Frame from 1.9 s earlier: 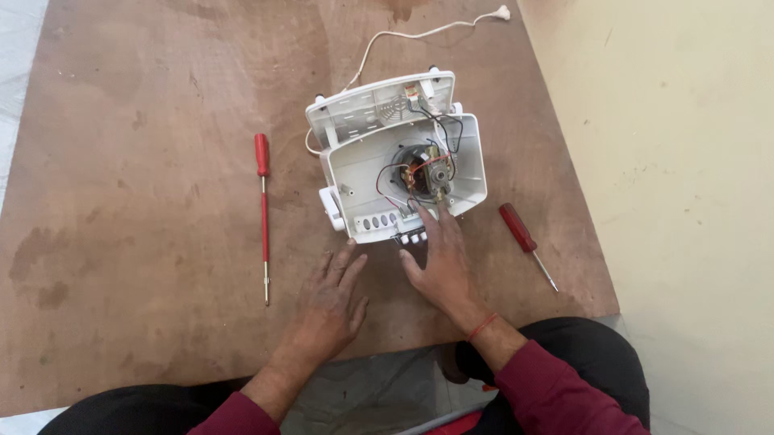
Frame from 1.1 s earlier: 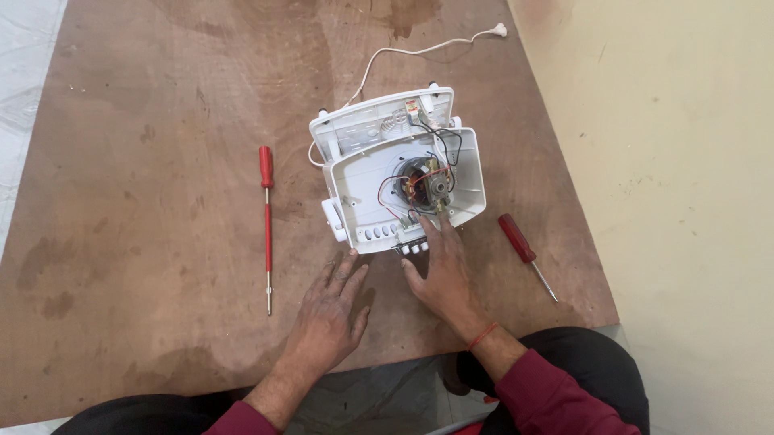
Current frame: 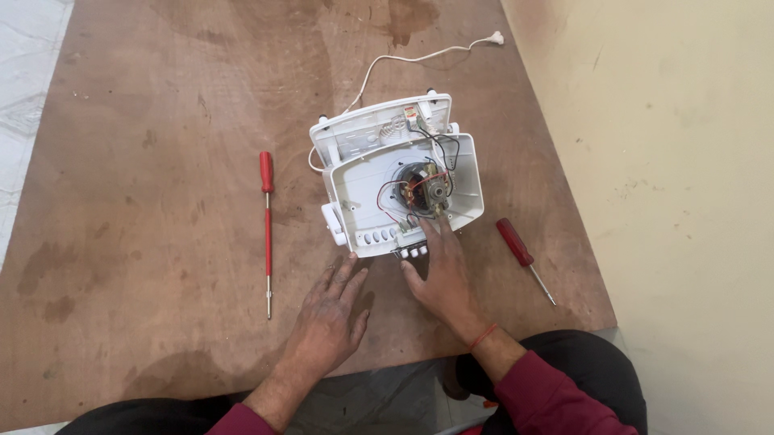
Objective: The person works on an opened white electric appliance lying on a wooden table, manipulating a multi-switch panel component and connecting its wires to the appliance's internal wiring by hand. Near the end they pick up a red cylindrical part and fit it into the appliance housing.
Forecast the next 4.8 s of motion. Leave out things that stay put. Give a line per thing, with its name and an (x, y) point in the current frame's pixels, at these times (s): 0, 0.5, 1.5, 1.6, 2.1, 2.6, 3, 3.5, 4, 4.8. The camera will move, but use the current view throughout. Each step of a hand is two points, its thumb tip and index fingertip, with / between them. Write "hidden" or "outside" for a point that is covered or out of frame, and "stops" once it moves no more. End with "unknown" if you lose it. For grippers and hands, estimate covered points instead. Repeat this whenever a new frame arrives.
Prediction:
opened white electric appliance: (398, 186) (398, 186) (397, 188) (398, 187) (391, 189) (378, 195) (377, 192) stops
push-button switch panel: (412, 244) (412, 244) (412, 244) (412, 244) (412, 244) (412, 244) (412, 244) (412, 244) (412, 244) (388, 264)
left hand: (364, 316)/(362, 270) (360, 302)/(350, 255) (347, 248)/(322, 222) (353, 238)/(326, 203) (329, 239)/(316, 208) (313, 244)/(303, 229) (324, 239)/(287, 200) (441, 324)/(433, 278) (434, 321)/(427, 282) (372, 258)/(358, 252)
right hand: (406, 264)/(425, 219) (446, 212)/(472, 178) (459, 209)/(477, 185) (458, 208)/(478, 182) (453, 219)/(475, 195) (440, 226)/(459, 207) (439, 228)/(456, 209) (444, 212)/(467, 174) (416, 225)/(418, 199) (406, 248)/(399, 238)

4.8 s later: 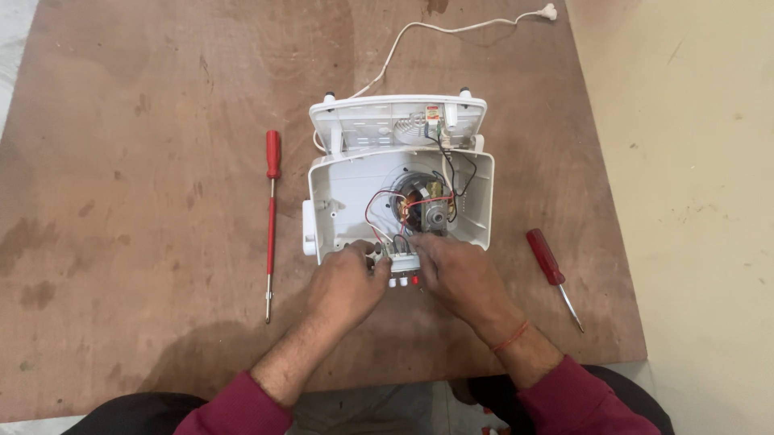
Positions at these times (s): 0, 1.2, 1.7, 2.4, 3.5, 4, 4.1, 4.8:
push-button switch panel: (400, 267) (390, 258) (392, 238) (404, 228) (381, 246) (390, 254) stops
left hand: (384, 259)/(368, 249) (373, 232)/(367, 226) (353, 221)/(368, 219) (360, 222)/(373, 224) (386, 237)/(373, 222) (399, 249)/(383, 232) stops
right hand: (423, 252)/(415, 240) (412, 252)/(404, 238) (424, 234)/(405, 227) (443, 215)/(420, 232) (408, 248)/(402, 237) (415, 241)/(407, 247) stops

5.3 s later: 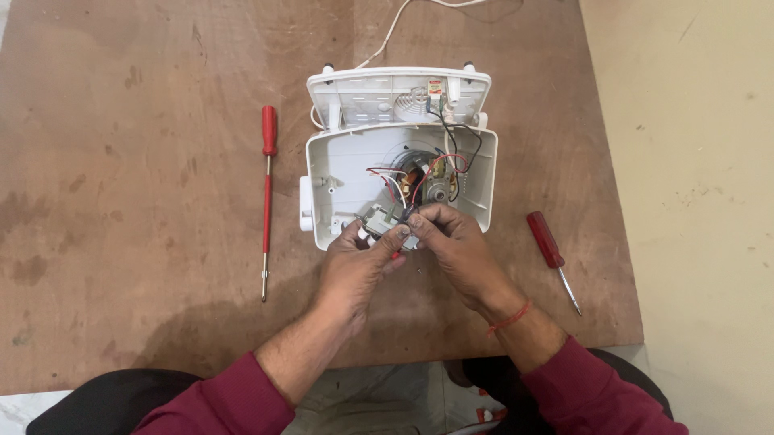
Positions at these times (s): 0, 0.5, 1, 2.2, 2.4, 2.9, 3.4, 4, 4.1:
push-button switch panel: (387, 231) (385, 228) (384, 227) (385, 233) (384, 231) (370, 230) (362, 233) stops
left hand: (400, 231)/(392, 216) (397, 229)/(397, 222) (395, 230)/(394, 225) (393, 229)/(391, 213) (390, 227)/(387, 211) (378, 220)/(374, 208) (373, 216)/(365, 209) (359, 213)/(360, 207) (359, 213)/(362, 208)
right hand: (415, 220)/(409, 227) (415, 221)/(411, 231) (416, 221)/(414, 233) (428, 214)/(421, 221) (424, 211)/(415, 218) (429, 210)/(419, 217) (423, 217)/(418, 211) (415, 231)/(404, 213) (417, 227)/(405, 213)

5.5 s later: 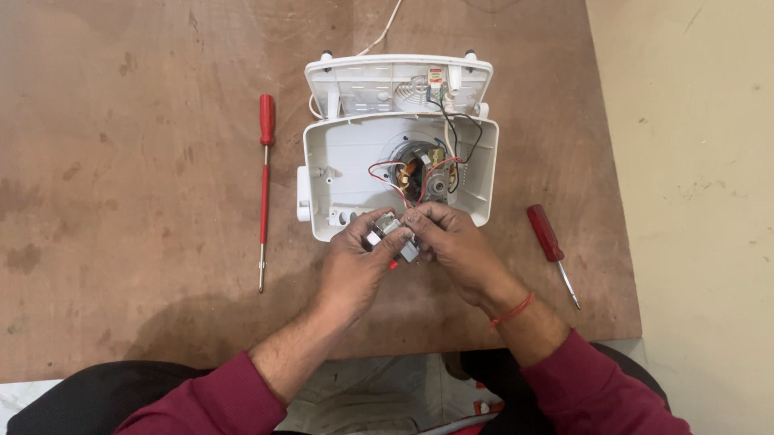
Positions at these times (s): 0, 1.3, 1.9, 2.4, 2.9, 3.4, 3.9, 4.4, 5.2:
push-button switch panel: (392, 239) (386, 245) (384, 250) (384, 250) (384, 255) (384, 259) (377, 258) (381, 234) (385, 240)
left hand: (404, 232)/(397, 212) (383, 223)/(384, 210) (402, 233)/(391, 222) (404, 236)/(392, 223) (392, 237)/(386, 223) (379, 227)/(385, 225) (364, 224)/(373, 226) (382, 221)/(375, 205) (392, 226)/(386, 210)
right hand: (412, 216)/(404, 226) (431, 198)/(418, 207) (418, 210)/(405, 219) (423, 206)/(405, 219) (441, 196)/(412, 199) (447, 190)/(427, 198) (426, 207)/(410, 225) (412, 218)/(404, 226) (444, 187)/(438, 199)

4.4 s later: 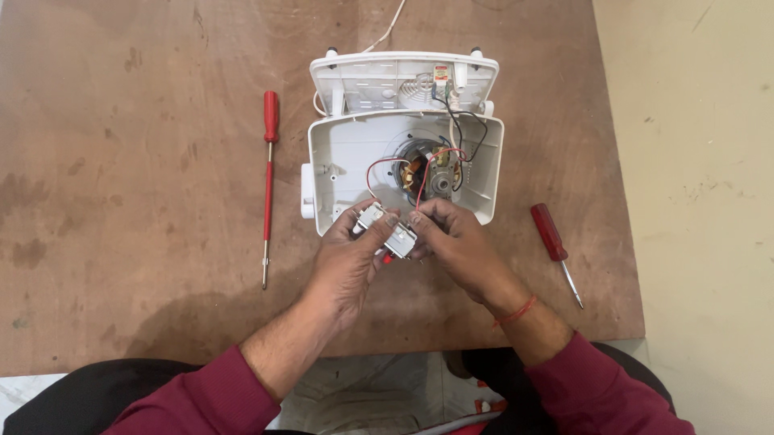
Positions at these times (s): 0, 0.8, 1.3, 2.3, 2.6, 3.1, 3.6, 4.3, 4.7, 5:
push-button switch panel: (385, 232) (388, 238) (374, 255) (365, 237) (374, 241) (380, 233) (383, 214) (401, 211) (402, 210) (396, 218)
left hand: (385, 219)/(378, 202) (395, 224)/(390, 208) (359, 207)/(379, 217) (344, 199)/(364, 202) (355, 213)/(367, 204) (359, 207)/(381, 197) (357, 185)/(362, 193) (376, 205)/(389, 191) (377, 212)/(389, 202) (374, 215)/(386, 207)
right hand: (416, 216)/(408, 224) (448, 185)/(442, 197) (421, 212)/(410, 221) (412, 255)/(420, 259) (415, 255)/(423, 256) (424, 232)/(428, 213) (403, 229)/(403, 191) (433, 198)/(414, 210) (443, 194)/(410, 205) (426, 206)/(400, 209)

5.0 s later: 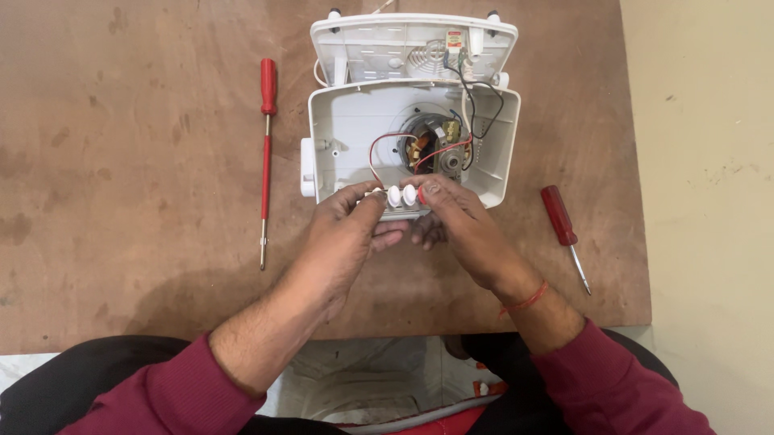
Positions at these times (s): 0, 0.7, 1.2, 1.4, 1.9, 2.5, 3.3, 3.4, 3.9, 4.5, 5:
left hand: (378, 195)/(390, 187) (379, 199)/(379, 177) (382, 199)/(382, 175) (383, 198)/(383, 176) (392, 205)/(383, 180) (387, 186)/(383, 177) (384, 191)/(384, 175) (385, 191)/(385, 175) (391, 195)/(381, 178) (378, 188)/(381, 177) (376, 193)/(385, 176)
right hand: (432, 186)/(404, 189) (420, 193)/(400, 182) (423, 191)/(404, 178) (415, 200)/(403, 178) (409, 200)/(401, 182) (444, 176)/(404, 172) (420, 190)/(405, 174) (415, 197)/(405, 174) (427, 191)/(405, 177) (422, 191)/(400, 177) (418, 196)/(402, 177)

